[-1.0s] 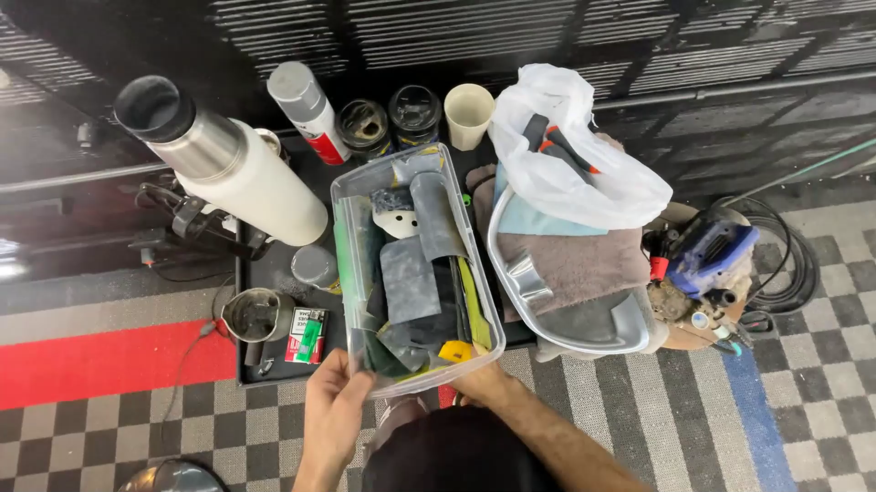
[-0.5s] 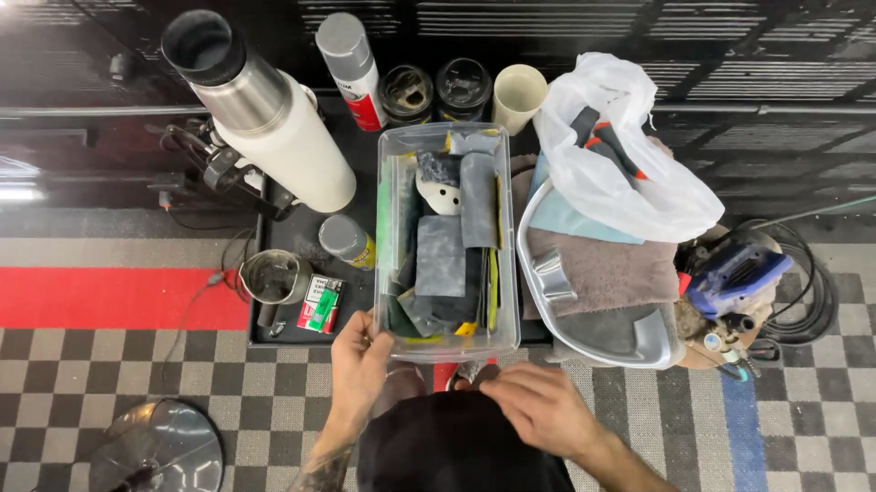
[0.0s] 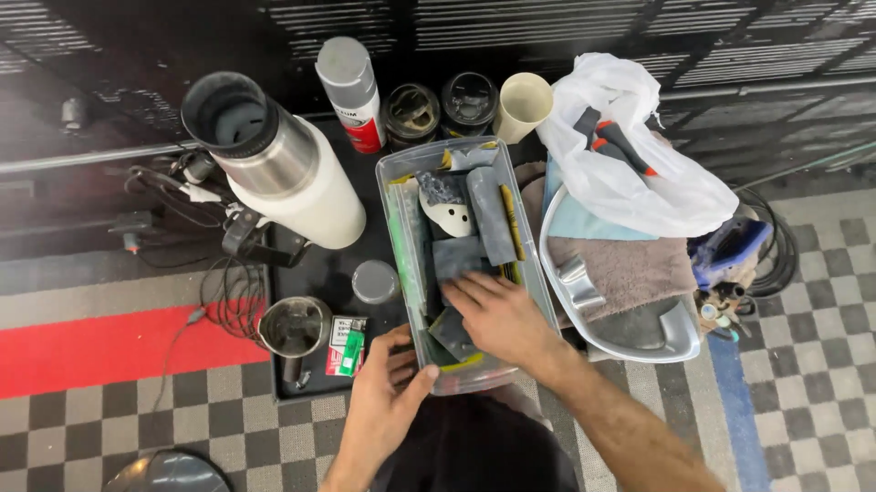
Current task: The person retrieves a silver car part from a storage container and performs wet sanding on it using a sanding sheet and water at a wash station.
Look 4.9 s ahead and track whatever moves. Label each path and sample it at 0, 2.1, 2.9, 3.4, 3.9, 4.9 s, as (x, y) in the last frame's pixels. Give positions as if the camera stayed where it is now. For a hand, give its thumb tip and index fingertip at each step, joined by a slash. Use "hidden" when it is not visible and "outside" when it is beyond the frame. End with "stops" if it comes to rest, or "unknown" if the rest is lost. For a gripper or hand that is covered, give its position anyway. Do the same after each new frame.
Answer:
clear plastic storage container: (465, 262) outside stops
gray and blue sanding sheet: (461, 265) outside outside outside outside outside
curved silver car trim part: (568, 294) (562, 295) (702, 436) outside outside outside
left hand: (434, 366)/(414, 343) (589, 313)/(592, 307) outside/(775, 432) outside outside outside
right hand: (470, 310)/(444, 286) outside outside outside outside outside

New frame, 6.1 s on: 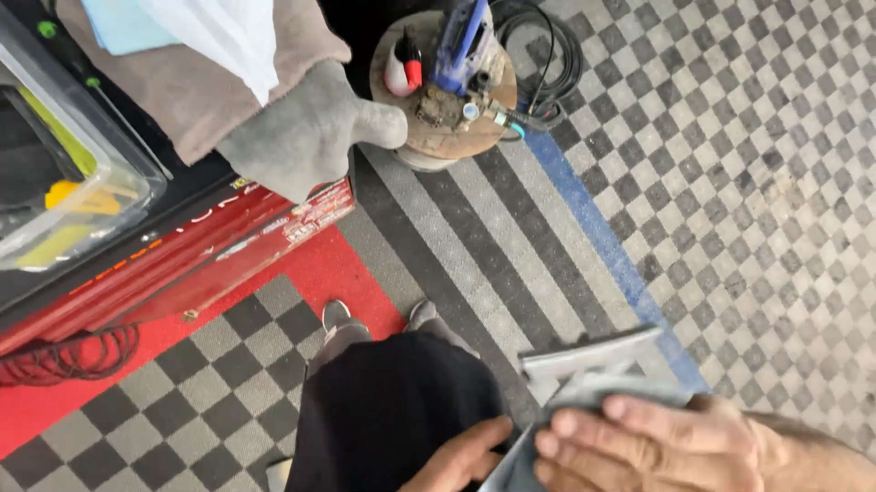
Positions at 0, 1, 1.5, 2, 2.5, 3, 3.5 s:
gray and blue sanding sheet: (589, 430) (557, 434) (594, 437) (630, 432) (645, 404) (748, 404) (644, 377)
curved silver car trim part: (558, 396) (557, 386) (563, 403) (566, 419) (541, 426) (557, 419) (532, 420)
left hand: (488, 454)/(521, 433) (488, 400)/(499, 452) outside/(530, 468) outside/(521, 461) outside/(515, 457) outside/(519, 449) outside/(516, 436)
right hand: (588, 440)/(531, 454) (560, 425)/(515, 433) (594, 455)/(539, 437) (642, 409)/(574, 442) (597, 404)/(585, 402) (710, 457)/(712, 421) (590, 387)/(542, 382)

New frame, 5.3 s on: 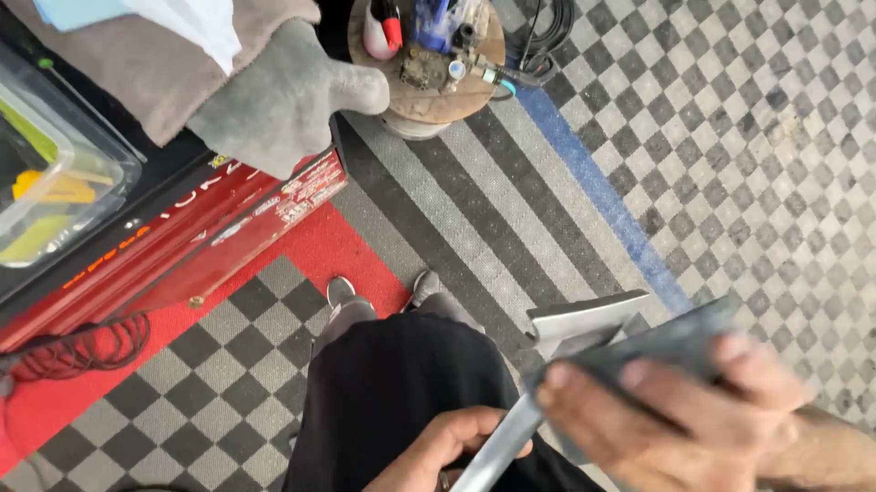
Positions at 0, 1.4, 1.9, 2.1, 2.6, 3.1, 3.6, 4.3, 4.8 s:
gray and blue sanding sheet: (643, 369) (594, 402) (701, 348) (668, 353) (687, 377) (600, 357) (642, 338) (614, 382) (602, 391)
curved silver car trim part: (528, 410) (538, 393) (544, 398) (543, 396) (539, 390) (516, 395) (524, 397) (534, 399) (547, 376)
left hand: outside/(517, 427) (475, 471)/(483, 390) (484, 484)/(496, 399) unknown
right hand: (557, 391)/(529, 416) (585, 450)/(545, 452) (607, 387)/(566, 363) (588, 424)/(538, 385) (688, 404)/(698, 377) (548, 437)/(582, 343) (575, 353)/(558, 354) (578, 418)/(538, 408) (587, 421)/(533, 412)

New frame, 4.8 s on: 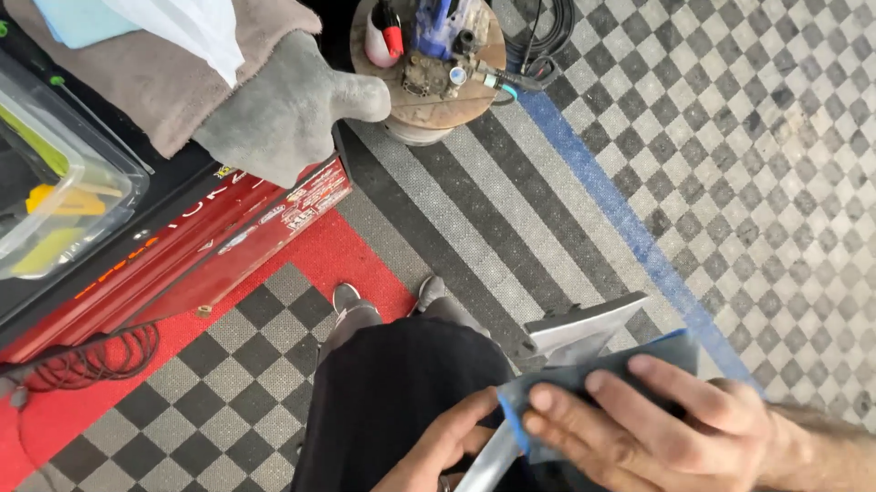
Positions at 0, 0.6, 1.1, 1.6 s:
gray and blue sanding sheet: (600, 390) (577, 419) (604, 400) (575, 419)
left hand: (493, 486)/(496, 399) (489, 479)/(496, 396) (503, 490)/(521, 412) (508, 482)/(534, 431)
right hand: (585, 420)/(532, 410) (543, 424)/(520, 424) (601, 381)/(539, 398) (600, 404)/(539, 404)

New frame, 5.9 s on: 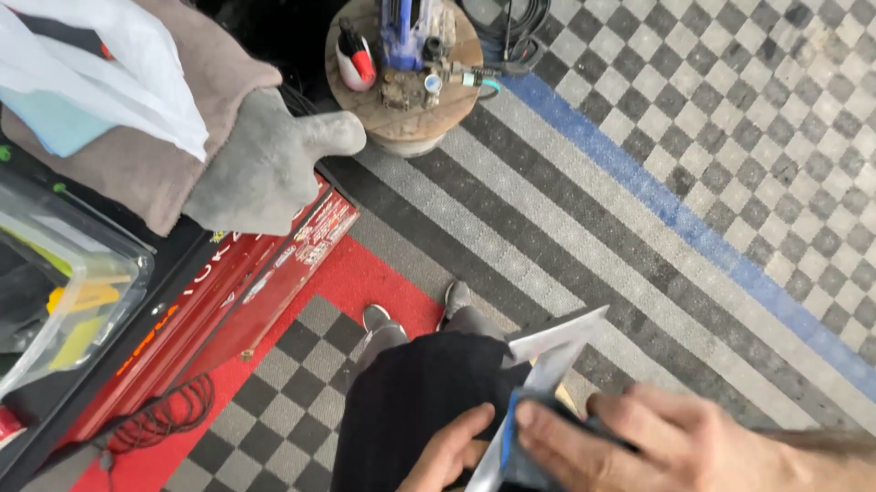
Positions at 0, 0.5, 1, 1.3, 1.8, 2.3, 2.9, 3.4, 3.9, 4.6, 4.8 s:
gray and blue sanding sheet: (554, 435) (543, 456) (568, 424) (586, 402) (575, 449) (641, 428) (625, 397) (628, 406) (540, 413) (562, 424) (565, 442)
curved silver car trim part: (538, 387) (536, 401) (530, 408) (524, 414) (523, 405) (510, 392) (454, 348) (435, 353) (459, 323) (434, 336) (443, 342)
left hand: (480, 484)/(492, 409) (479, 463)/(496, 443) unknown
right hand: (575, 437)/(533, 427) (558, 458)/(520, 442) (597, 488)/(566, 456) (577, 430)/(507, 421) (544, 473)/(500, 447) (690, 435)/(629, 407) (635, 417)/(649, 388) (642, 427)/(651, 398) (531, 456)/(511, 468) (504, 472)/(490, 477) (506, 485)/outside

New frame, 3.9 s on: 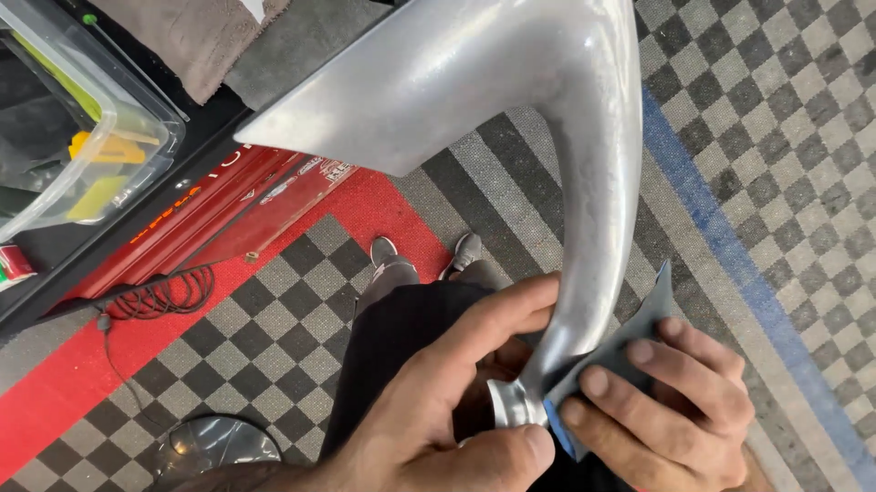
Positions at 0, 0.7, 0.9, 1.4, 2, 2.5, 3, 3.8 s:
gray and blue sanding sheet: (616, 369) (657, 387) (651, 405) (664, 392) (589, 427) (605, 377) (599, 363) (705, 265)
curved silver car trim part: (597, 246) (578, 252) (592, 261) (589, 269) (546, 289) (540, 282) (552, 282) (562, 291)
left hand: (530, 429)/(583, 290) (534, 458)/(561, 295) (540, 482)/(562, 305) (525, 474)/(569, 304) (500, 375)/(528, 236) (495, 356)/(514, 223) (504, 362)/(531, 224) (508, 431)/(553, 295)
right hand: (594, 408)/(570, 415) (569, 418)/(557, 420) (563, 430)/(556, 436) (566, 416)/(560, 439) (550, 451)/(519, 465) (564, 436)/(528, 457) (559, 440)/(534, 451) (683, 258)/(700, 232)

